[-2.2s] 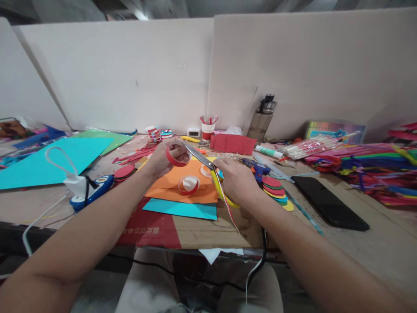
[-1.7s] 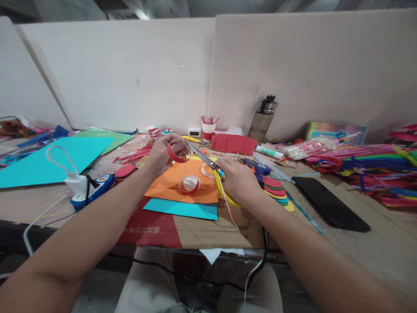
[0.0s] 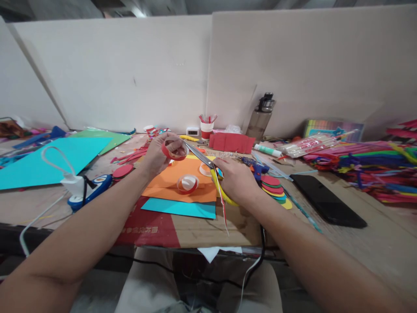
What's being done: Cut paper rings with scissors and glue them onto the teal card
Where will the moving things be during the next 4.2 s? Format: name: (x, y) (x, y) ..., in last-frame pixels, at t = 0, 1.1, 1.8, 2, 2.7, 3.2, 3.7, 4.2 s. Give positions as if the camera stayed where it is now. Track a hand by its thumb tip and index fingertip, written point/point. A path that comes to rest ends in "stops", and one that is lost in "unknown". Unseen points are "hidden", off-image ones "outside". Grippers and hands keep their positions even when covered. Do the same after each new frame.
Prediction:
left hand: (185, 142)/(181, 143) (187, 145)/(184, 146) (187, 146)/(183, 149) (187, 145)/(183, 149) (189, 147)/(185, 150) (189, 148)/(185, 152) (187, 143)/(182, 145) (188, 147)/(185, 149)

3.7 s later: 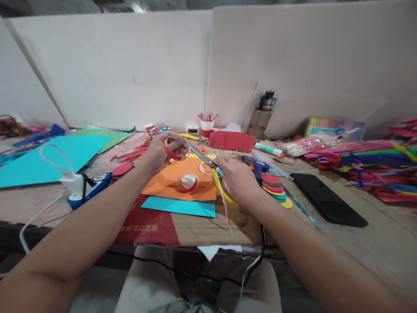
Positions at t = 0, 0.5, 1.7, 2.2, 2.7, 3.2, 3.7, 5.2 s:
red paper ring: (176, 148) (177, 153) (177, 154) (178, 153) (180, 155) (180, 155) (182, 157) (176, 152)
left hand: (186, 141)/(181, 143) (188, 145)/(184, 147) (189, 143)/(182, 145) (189, 143)/(183, 144) (190, 146)/(183, 147) (190, 147)/(185, 147) (191, 148)/(184, 148) (188, 143)/(183, 146)

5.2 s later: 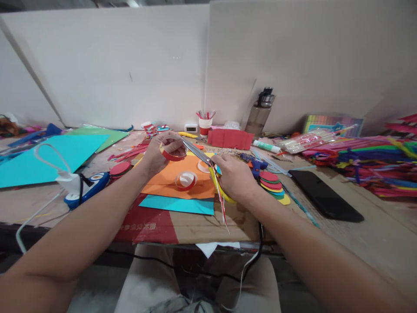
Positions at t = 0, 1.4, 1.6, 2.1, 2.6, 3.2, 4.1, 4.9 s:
red paper ring: (173, 150) (173, 149) (173, 150) (179, 146) (175, 146) (178, 149) (181, 149) (185, 156)
thin red and white paper strip: (223, 205) (222, 206) (221, 206) (227, 209) (227, 210) (229, 208) (233, 214) (234, 217)
right hand: (216, 170)/(211, 162) (217, 169)/(210, 162) (216, 170)/(210, 163) (218, 171)/(211, 166) (222, 175)/(210, 167) (215, 173)/(211, 164) (221, 176)/(213, 167) (225, 178)/(212, 171)

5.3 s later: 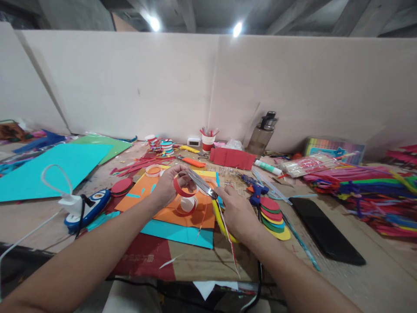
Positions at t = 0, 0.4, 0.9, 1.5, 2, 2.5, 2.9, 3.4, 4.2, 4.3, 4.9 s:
scissors with yellow and red handles: (214, 195) (214, 195) (216, 190) (206, 208) (209, 211) (223, 184) (221, 183) (223, 187) (230, 198) stops
red paper ring: (185, 184) (183, 184) (182, 169) (171, 159) (171, 161) (183, 158) (180, 167) (190, 173) (206, 179) (206, 179) (205, 185)
thin red and white paper strip: (232, 248) (232, 248) (233, 241) (221, 244) (220, 263) (220, 289) stops
left hand: (194, 176)/(188, 174) (193, 175)/(187, 173) (187, 172)/(184, 172) (174, 167)/(170, 161) (180, 161)/(178, 157) (178, 160)/(182, 160) (189, 174)/(189, 170) (192, 180)/(192, 177) (197, 193)/(200, 193) (198, 192)/(201, 192) (193, 176)/(195, 189)
right hand: (224, 205)/(212, 194) (223, 204)/(212, 194) (219, 200)/(212, 193) (221, 210)/(200, 195) (223, 204)/(206, 187) (227, 193)/(226, 180) (226, 195)/(223, 188) (226, 198)/(227, 188) (196, 189)/(199, 169) (196, 186)/(200, 170) (215, 178)/(208, 185)

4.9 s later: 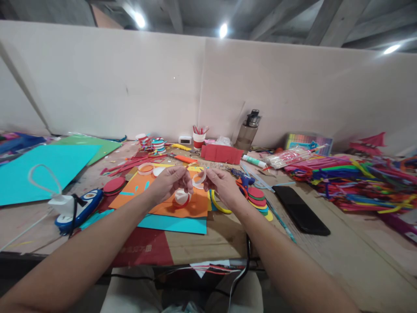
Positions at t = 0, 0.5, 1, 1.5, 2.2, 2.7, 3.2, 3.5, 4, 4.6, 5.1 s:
red paper ring: (197, 177) (185, 185) (192, 184) (190, 185) (178, 172) (171, 179) stops
red paper ring: (180, 201) (180, 201) (180, 201) (175, 198) (172, 183) stops
white paper cup bottom: (182, 197) (182, 197) (182, 197) (182, 197) (182, 197) (182, 197) (182, 197) (182, 194) (187, 180) (202, 164) (199, 168)
left hand: (187, 169)/(188, 182) (175, 157)/(176, 162) (181, 171)/(178, 177) (176, 195)/(168, 196) (167, 169)/(160, 178) (163, 160)/(158, 168) (163, 159)/(159, 168) (165, 157)/(162, 165) (171, 155)/(168, 163) (136, 134)/(136, 144) (125, 131)/(127, 143)
right hand: (206, 170)/(200, 177) (191, 188)/(191, 192) (183, 200)/(182, 202) (192, 187)/(194, 191) (181, 176)/(182, 178) (174, 182)/(172, 184) (181, 182)/(182, 180) (182, 205)/(180, 191) (182, 184)/(186, 175) (199, 165)/(203, 160) (192, 172)/(198, 162)

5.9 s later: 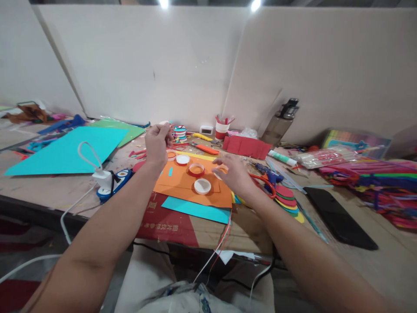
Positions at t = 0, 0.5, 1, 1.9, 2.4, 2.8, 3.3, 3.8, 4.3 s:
red paper ring: (196, 169) (196, 169) (198, 163) (215, 158) (214, 160) (217, 157) (215, 158) (212, 161) (211, 162)
white paper cup bottom: (203, 186) (203, 186) (203, 186) (200, 171) (198, 166) (194, 149) (179, 142) (182, 152) (196, 163)
left hand: (170, 120)/(168, 132) (177, 126)/(173, 136) (181, 129)/(178, 138) (200, 175)/(195, 178) (196, 170)/(193, 173) (196, 151)/(193, 155) (175, 130)/(182, 133) (187, 143)/(186, 143) (203, 159)/(201, 154)
right hand: (212, 168)/(213, 164) (202, 175)/(201, 173) (202, 166)/(199, 169) (219, 163)/(216, 167) (216, 166)/(214, 169) (220, 163)/(217, 163) (218, 163)/(215, 163) (216, 166)/(213, 166) (215, 167)/(211, 165)

